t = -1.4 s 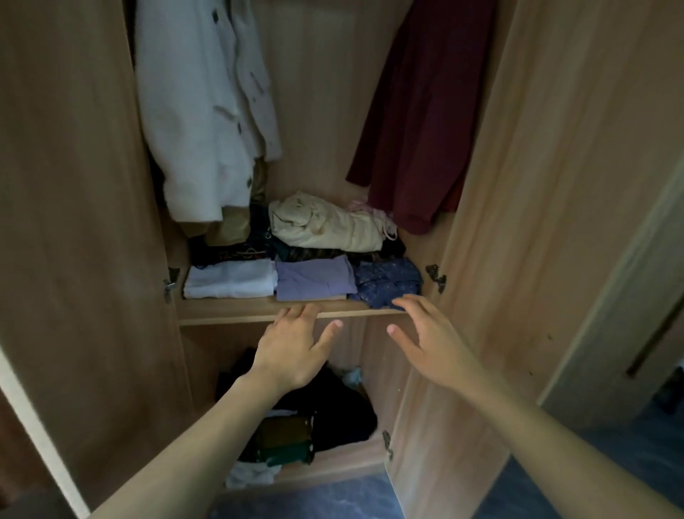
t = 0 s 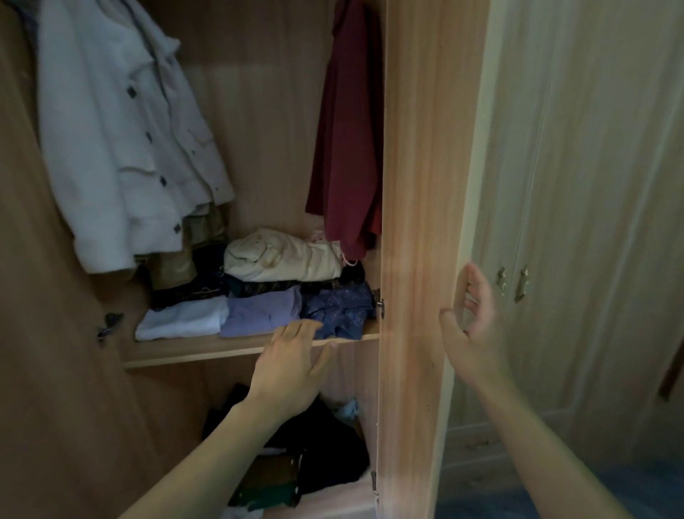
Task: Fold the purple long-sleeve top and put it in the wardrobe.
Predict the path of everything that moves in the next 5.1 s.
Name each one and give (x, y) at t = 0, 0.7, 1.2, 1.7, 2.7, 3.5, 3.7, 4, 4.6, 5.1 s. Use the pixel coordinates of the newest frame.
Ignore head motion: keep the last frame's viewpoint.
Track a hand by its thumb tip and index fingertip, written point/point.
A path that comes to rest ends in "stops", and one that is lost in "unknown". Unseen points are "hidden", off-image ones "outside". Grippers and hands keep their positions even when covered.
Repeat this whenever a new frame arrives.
light wooden wardrobe door: (427, 246) (319, 229) (289, 221) (303, 211) (292, 223) stops
light wooden wardrobe door: (48, 321) (48, 321) (48, 321) (48, 321) (48, 321) (48, 321) (30, 248) (51, 247) (132, 203) (132, 193)
left hand: (331, 341)/(322, 324) (248, 314)/(243, 305) (204, 305)/(201, 298) (216, 292)/(211, 286) (159, 292)/(152, 282) outside outside outside (63, 282)/(83, 260) (188, 266)/(162, 219)
right hand: (444, 307)/(469, 261) (297, 304)/(291, 261) (246, 292)/(242, 248) (239, 284)/(237, 239) (183, 287)/(192, 262) outside outside outside/(37, 317) (73, 294)/(94, 262) (185, 265)/(195, 244)

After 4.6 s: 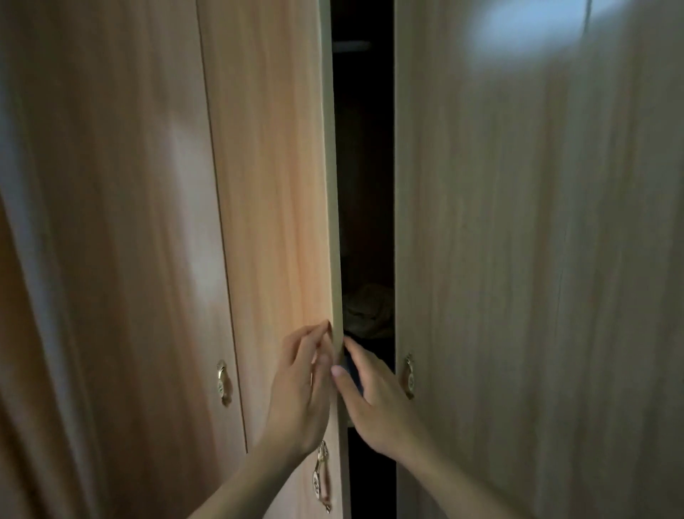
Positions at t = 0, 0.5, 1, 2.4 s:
light wooden wardrobe door: (280, 257) (295, 244) (296, 243) (291, 231)
left hand: (326, 350)/(329, 324) (386, 329)/(368, 280) (386, 325)/(378, 278) (371, 304)/(378, 270)
right hand: (333, 363)/(337, 327) (395, 329)/(390, 306) (412, 317)/(423, 288) (420, 305)/(423, 269)

